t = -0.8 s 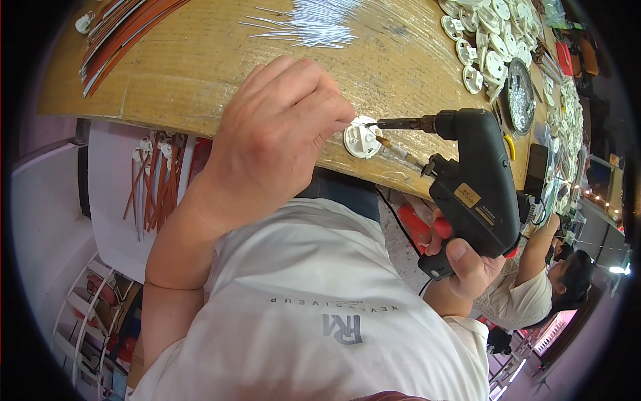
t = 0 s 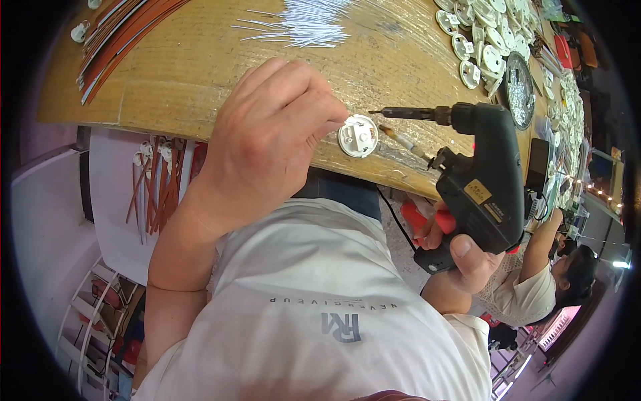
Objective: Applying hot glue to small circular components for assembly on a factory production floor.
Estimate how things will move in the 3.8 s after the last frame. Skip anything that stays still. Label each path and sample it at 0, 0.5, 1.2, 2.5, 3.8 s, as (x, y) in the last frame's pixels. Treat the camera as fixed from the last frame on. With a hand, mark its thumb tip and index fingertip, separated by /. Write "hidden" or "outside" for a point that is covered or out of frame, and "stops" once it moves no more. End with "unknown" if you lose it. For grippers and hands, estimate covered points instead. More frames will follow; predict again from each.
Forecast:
black soldering gun with red trigger: (485, 185) (475, 187) (493, 183) (486, 185) (502, 144)
right hand: (460, 238)/(456, 195) (443, 242)/(455, 190) (465, 235)/(463, 195) (455, 238)/(457, 194) (497, 186)/(444, 138)

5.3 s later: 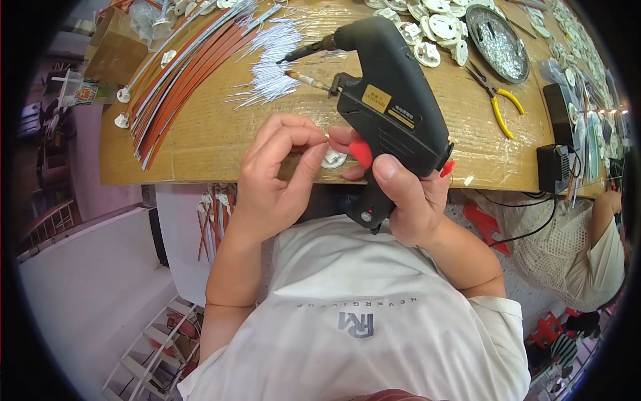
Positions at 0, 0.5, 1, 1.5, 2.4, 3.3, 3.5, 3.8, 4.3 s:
black soldering gun with red trigger: (393, 105) (454, 110) (447, 114) (437, 123) (446, 145) (425, 160) stops
right hand: (388, 160)/(353, 132) (439, 161)/(413, 139) (433, 170)/(411, 138) (421, 172)/(418, 149) (433, 196)/(428, 170) (427, 211)/(413, 181) (426, 211)/(414, 180) (426, 213)/(414, 177) (428, 212)/(420, 191)

